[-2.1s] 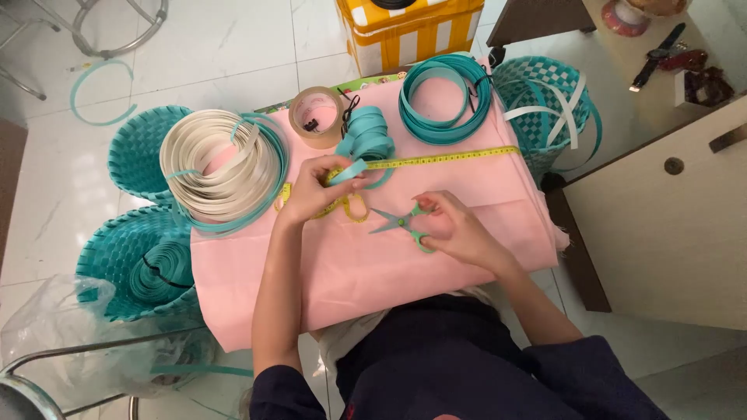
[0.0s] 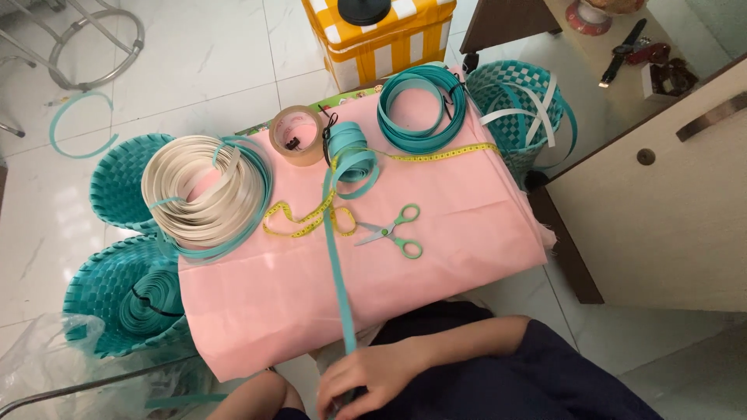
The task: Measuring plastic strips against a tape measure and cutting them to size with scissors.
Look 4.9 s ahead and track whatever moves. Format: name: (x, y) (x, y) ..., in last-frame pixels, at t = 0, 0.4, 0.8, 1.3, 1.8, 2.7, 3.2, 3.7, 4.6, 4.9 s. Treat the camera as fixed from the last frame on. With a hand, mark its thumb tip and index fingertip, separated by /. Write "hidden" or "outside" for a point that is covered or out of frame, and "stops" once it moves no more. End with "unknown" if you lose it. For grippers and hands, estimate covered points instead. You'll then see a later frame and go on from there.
bunch of light teal cut strips: (345, 315) (200, 312) (318, 168) (111, 217) (88, 359) (275, 114) (184, 112) (274, 103) (164, 99) (177, 107)
curled light teal strip: hidden hidden hidden hidden (414, 136) (414, 136) (404, 133) (395, 103) hidden hidden
curled light teal strip: hidden hidden hidden hidden hidden hidden hidden hidden (407, 173) (406, 155)
right hand: (343, 418)/(328, 417) (401, 347)/(397, 362) (344, 217)/(345, 219) (398, 132)/(406, 132) (541, 67)/(566, 53) (325, 128)/(304, 82) (411, 110)/(416, 100) (390, 46)/(391, 30) (404, 188)/(400, 179) (416, 175)/(417, 161)

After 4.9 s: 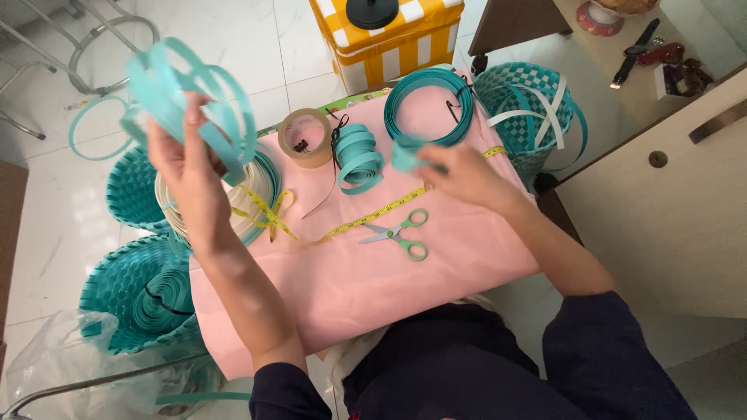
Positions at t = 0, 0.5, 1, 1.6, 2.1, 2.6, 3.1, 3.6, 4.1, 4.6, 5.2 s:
yellow tape measure: (356, 222) (356, 222) (356, 222) (356, 222) (356, 222) (356, 222) (356, 222) (397, 198) (332, 197) (351, 233) (351, 233)
bunch of light teal cut strips: (190, 105) (291, 100) (359, 118) (318, 122) (357, 134) (373, 108) (445, 82) (470, 56) (540, 78) (426, 96) (424, 102)
curled light teal strip: (411, 154) (387, 82) (397, 65) hidden hidden hidden hidden hidden hidden hidden hidden
left hand: (192, 112)/(202, 100) (322, 121)/(334, 105) (375, 144)/(380, 108) (369, 140)/(354, 138) (396, 185)/(382, 135) (375, 167)/(387, 114) (368, 179)/(377, 124) (403, 160)/(383, 102) (240, 170)/(248, 179) (283, 210)/(256, 189) (348, 172)/(346, 158)
right hand: (421, 174)/(422, 160) (404, 96)/(405, 90) (399, 87)/(399, 81) (397, 118)/(395, 142) (371, 150)/(385, 161) (395, 124)/(395, 139) (461, 78)/(442, 82) (485, 33)/(477, 53) (520, 78)/(532, 93) (401, 135)/(415, 119) (372, 158)/(374, 149)

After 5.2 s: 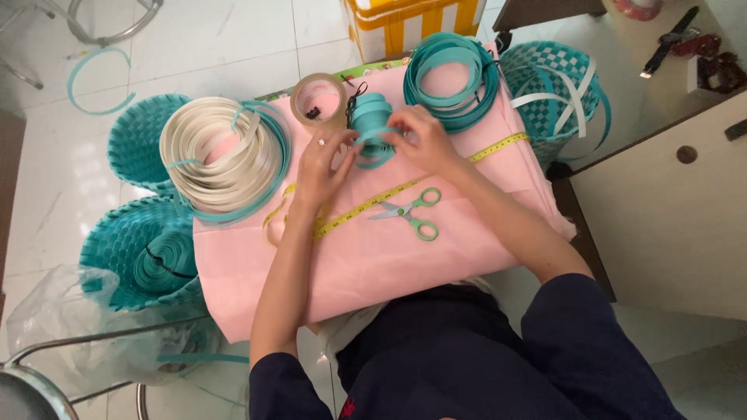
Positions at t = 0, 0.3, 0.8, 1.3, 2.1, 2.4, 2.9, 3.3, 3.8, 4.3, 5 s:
light teal roll of plastic strip: (372, 126) (367, 128) (372, 128) (379, 131) (382, 147) (376, 147) (365, 150) (374, 150) (373, 144) (375, 148) (365, 158)
left hand: (358, 148)/(357, 133) (336, 145)/(331, 124) (344, 154)/(342, 128) (350, 141)/(355, 113) (377, 158)/(361, 154) (359, 155)/(355, 146) (282, 129)/(253, 120) (239, 157)/(186, 121) (391, 166)/(352, 125) (390, 166)/(362, 126) (303, 131)/(285, 115)
right hand: (384, 134)/(387, 125) (401, 120)/(397, 107) (395, 147)/(397, 124) (403, 123)/(402, 94) (398, 129)/(406, 127) (404, 123)/(408, 123) (409, 117)/(419, 115) (457, 92)/(424, 103) (418, 153)/(413, 120) (407, 140)/(407, 119) (402, 129)/(403, 121)

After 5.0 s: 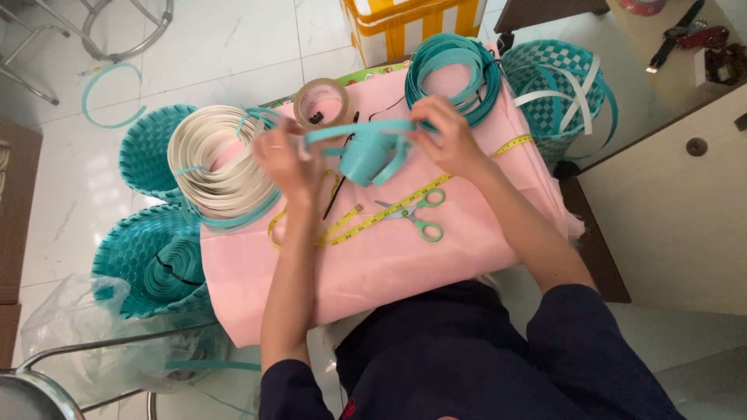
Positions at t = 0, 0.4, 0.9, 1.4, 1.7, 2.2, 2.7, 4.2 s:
light teal roll of plastic strip: (368, 156) (371, 154) (385, 161) (390, 161) (381, 158) (376, 160) (379, 157) (376, 186)
left hand: (310, 132)/(292, 117) (141, 148)/(126, 160) (294, 146)/(286, 119) (402, 195)/(393, 135) (398, 190)/(352, 116) (392, 192)/(348, 121) (398, 191)/(340, 114) (349, 149)/(351, 139)
right hand: (406, 130)/(407, 122) (440, 99)/(439, 89) (421, 119)/(421, 108) (448, 137)/(420, 122) (427, 143)/(422, 130) (429, 143)/(418, 119) (429, 117)/(422, 102) (394, 152)/(398, 153)

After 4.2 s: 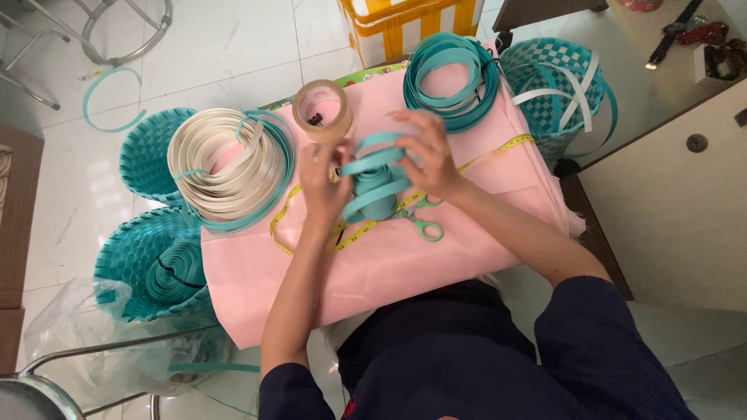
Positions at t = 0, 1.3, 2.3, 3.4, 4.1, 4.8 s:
light teal roll of plastic strip: (375, 187) (393, 160) (397, 169) (376, 156) (380, 159) (360, 146)
left hand: (346, 149)/(348, 140) (256, 145)/(255, 127) (351, 250)/(385, 192) (386, 180)/(379, 139) (400, 188)/(370, 130) (368, 169)/(346, 128)
right hand: (392, 152)/(396, 153) (483, 83)/(459, 107) (429, 182)/(422, 186) (393, 180)/(384, 158) (387, 178)/(393, 172) (396, 160)/(392, 134)

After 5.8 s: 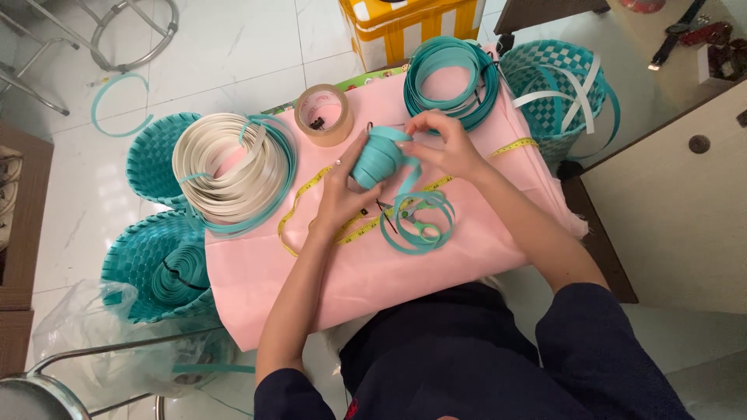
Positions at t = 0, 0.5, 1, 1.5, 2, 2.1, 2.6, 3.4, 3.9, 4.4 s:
light teal roll of plastic strip: (378, 156) (347, 144) (322, 139) (305, 135) (307, 136) (309, 136) (322, 135) (343, 143) (361, 140) (372, 140)
left hand: (384, 181)/(368, 131) (358, 165)/(327, 120) (338, 155)/(299, 119) (326, 154)/(281, 118) (329, 153)/(282, 117) (327, 156)/(284, 117) (339, 158)/(300, 119) (356, 163)/(318, 123) (372, 167)/(356, 133) (376, 166)/(370, 140)
right hand: (404, 148)/(409, 136) (417, 156)/(411, 148) (431, 149)/(418, 137) (454, 148)/(450, 148) (577, 88)/(563, 75) (563, 116)/(545, 111) (678, 246)/(631, 222) (730, 199)/(678, 220) (463, 137)/(457, 123) (381, 88)/(382, 76)

